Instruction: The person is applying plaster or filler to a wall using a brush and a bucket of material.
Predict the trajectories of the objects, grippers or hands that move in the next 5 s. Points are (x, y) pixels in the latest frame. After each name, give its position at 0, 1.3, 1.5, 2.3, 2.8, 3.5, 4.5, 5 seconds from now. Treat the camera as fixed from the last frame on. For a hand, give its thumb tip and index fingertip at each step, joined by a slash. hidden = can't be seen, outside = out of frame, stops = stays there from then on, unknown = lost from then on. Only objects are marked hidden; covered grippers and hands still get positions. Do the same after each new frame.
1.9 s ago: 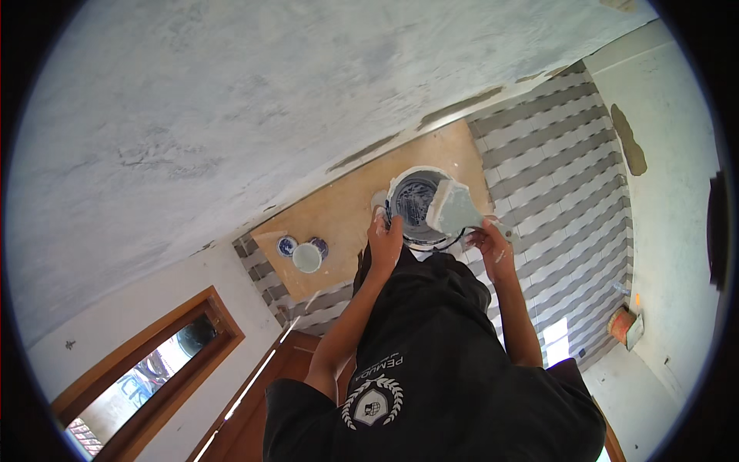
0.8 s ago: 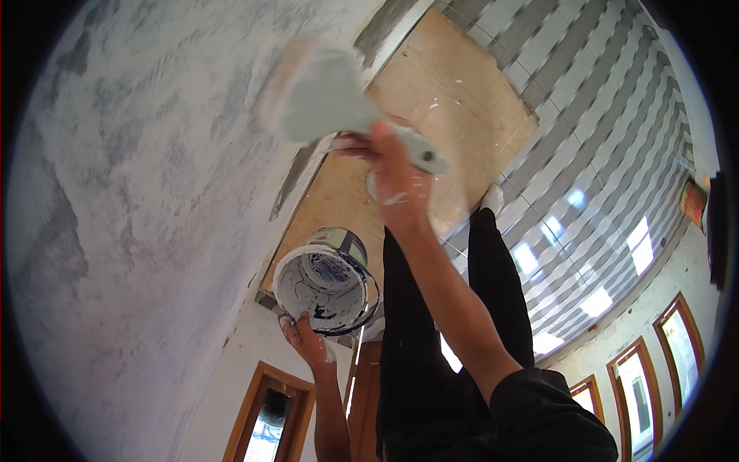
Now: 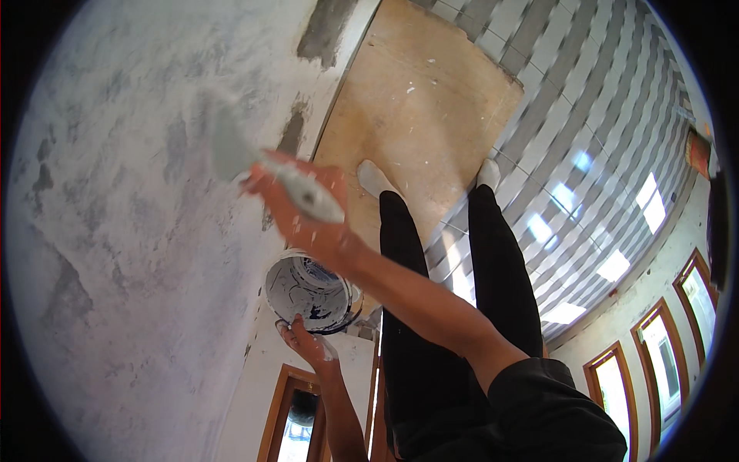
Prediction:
white and blue paint bucket: (312, 290) (313, 283) (320, 273) (298, 294) (300, 295) (307, 292) hidden hidden
wide gray-green paintbrush: (263, 167) (302, 141) (236, 214) (280, 140) (281, 144) (328, 176) hidden hidden
left hand: (297, 318)/(281, 315) (291, 321)/(284, 317) (293, 327)/(281, 322) (281, 331)/(274, 325) (287, 332)/(278, 327) (289, 334)/(282, 327) unknown
right hand: (267, 175)/(258, 169) (293, 152)/(289, 144) (225, 233)/(228, 194) (300, 151)/(282, 147) (294, 153)/(277, 149) (363, 185)/(350, 196) unknown

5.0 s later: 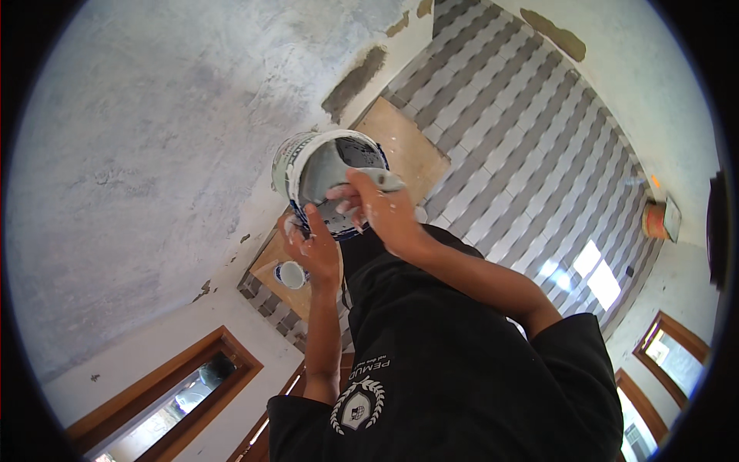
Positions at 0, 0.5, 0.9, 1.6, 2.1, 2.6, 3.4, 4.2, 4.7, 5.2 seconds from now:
white and blue paint bucket: (329, 182) (333, 202) (309, 236) (309, 316) (309, 353) (297, 363) (250, 346) (230, 347) (204, 366) (197, 371)
wide gray-green paintbrush: (341, 179) (323, 199) (288, 233) (294, 322) (286, 344) (280, 365) (243, 358) (240, 358) (213, 369) (206, 373)
left hand: (308, 205)/(305, 217) (314, 224)/(310, 230) (285, 262)/(291, 268) (288, 342)/(299, 346) (295, 377)/(303, 378) (290, 386)/(300, 387) (244, 375)/(258, 374) (226, 369)/(238, 373) (199, 380)/(209, 383) (193, 382)/(202, 386)
right hand: (354, 170)/(341, 188) (320, 207)/(318, 207) (291, 239)/(302, 228) (307, 320)/(301, 311) (304, 353)/(288, 334) (297, 368)/(292, 357) (256, 356)/(249, 344) (242, 349)/(240, 347) (217, 367)/(213, 363) (209, 370)/(206, 366)

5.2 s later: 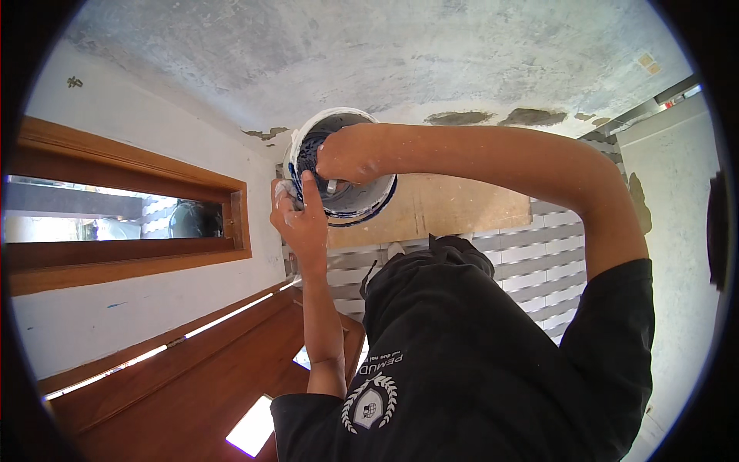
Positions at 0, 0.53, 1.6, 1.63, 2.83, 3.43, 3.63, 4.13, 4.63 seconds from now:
white and blue paint bucket: (341, 166) (337, 178) (374, 180) (374, 176) (331, 176) (293, 186) (283, 175) (295, 179) (297, 175)
wide gray-green paintbrush: (328, 184) (328, 197) (400, 150) (401, 145) (370, 166) (322, 173) (314, 158) (323, 157) (319, 151)
left hand: (304, 175)/(301, 195) (303, 185)/(301, 198) (335, 181)/(330, 204) (337, 180)/(332, 202) (307, 176)/(303, 190) (274, 195)/(268, 202) (263, 185)/(258, 193) (270, 193)/(263, 205) (269, 187)/(262, 193)
right hand: (346, 183)/(345, 174) (347, 192)/(337, 188) (413, 128)/(424, 142) (416, 120)/(426, 137) (401, 142)/(394, 156) (347, 166)/(349, 172) (344, 152)/(344, 157) (348, 140)/(347, 152) (336, 130)/(339, 141)

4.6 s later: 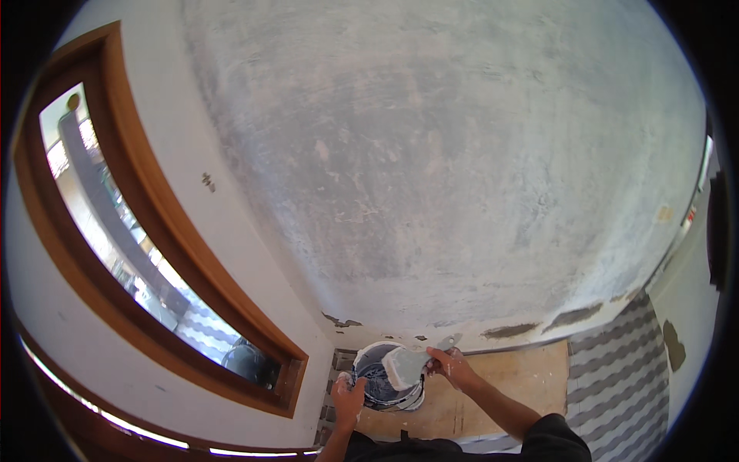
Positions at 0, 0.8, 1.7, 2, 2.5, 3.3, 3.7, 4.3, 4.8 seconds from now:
white and blue paint bucket: (387, 375) (340, 352) (317, 354) (317, 356) (311, 356) (307, 357) (305, 356) (305, 354) (299, 353)
wide gray-green paintbrush: (415, 364) (377, 282) (340, 127) (371, 207) (363, 186) (359, 223) (315, 106) (349, 230) (301, 91)
left hand: (362, 379)/(352, 381) (317, 353)/(311, 359) (296, 357)/(292, 362) (296, 359)/(292, 365) (290, 360)/(285, 367) (287, 360)/(282, 367) (285, 360)/(279, 367) (284, 357)/(279, 364) (278, 355)/(273, 366)
right hand: (431, 351)/(431, 359) (396, 280)/(392, 283) (349, 142)/(343, 128) (376, 226)/(372, 210) (371, 190)/(363, 180) (372, 228)/(359, 214) (320, 109)/(311, 101) (358, 233)/(352, 222) (302, 100)/(295, 86)

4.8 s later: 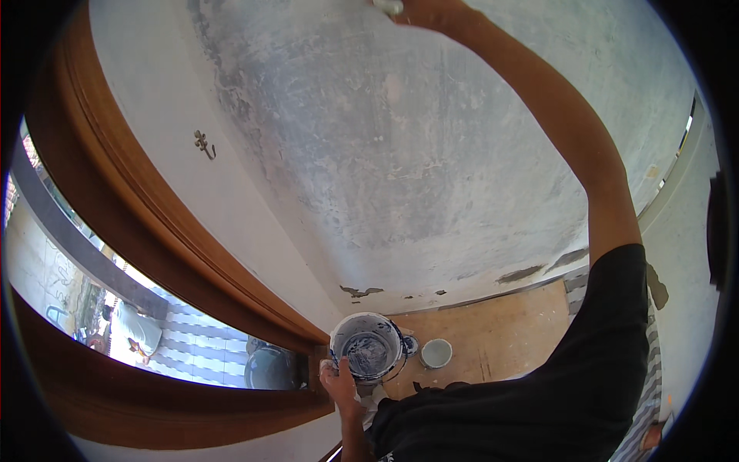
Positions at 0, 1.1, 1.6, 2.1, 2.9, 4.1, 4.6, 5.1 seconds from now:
white and blue paint bucket: (366, 348) (371, 342) (371, 342) (372, 339) (369, 343) (360, 349) (359, 350) (351, 352)
wide gray-green paintbrush: (386, 6) (442, 87) (432, 162) (396, 7) (373, 106) (378, 128) (391, 145) (392, 148)
left hand: (342, 358)/(338, 372) (347, 350)/(341, 363) (345, 351)/(340, 363) (346, 348)/(341, 361) (343, 352)/(338, 364) (333, 358)/(328, 371) (334, 359)/(329, 372) (326, 361)/(321, 375)
right hand: (387, 16)/outside (456, 108)/(440, 89) (433, 165)/(427, 154) (403, 19)/(388, 4) (374, 118)/(363, 100) (389, 139)/(376, 124) (404, 162)/(387, 147) (396, 163)/(396, 152)

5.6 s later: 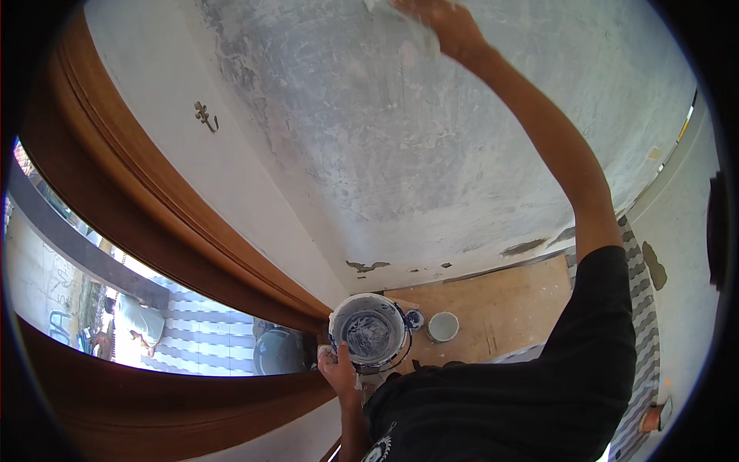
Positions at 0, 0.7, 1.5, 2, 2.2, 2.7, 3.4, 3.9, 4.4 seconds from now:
white and blue paint bucket: (368, 330) (378, 326) (384, 326) (391, 329) (383, 333) (392, 327) (396, 333) (389, 332) (394, 325)
wide gray-green paintbrush: (405, 17) (449, 101) (445, 117) (461, 116) (464, 51) (477, 19) (473, 137) (409, 77) (526, 66)
left hand: (340, 344)/(337, 358) (350, 338)/(346, 352) (357, 338)/(351, 353) (358, 343)/(353, 358) (359, 343)/(355, 358) (364, 340)/(359, 354) (367, 343)/(361, 358) (360, 343)/(355, 358) (363, 339)/(359, 354)
right hand: (406, 28)/(391, 9) (447, 112)/(440, 100) (458, 127)/(444, 114) (451, 128)/(456, 121) (474, 60)/(478, 50) (485, 37)/(475, 18) (463, 138)/(466, 132) (398, 76)/(404, 74) (515, 60)/(519, 64)

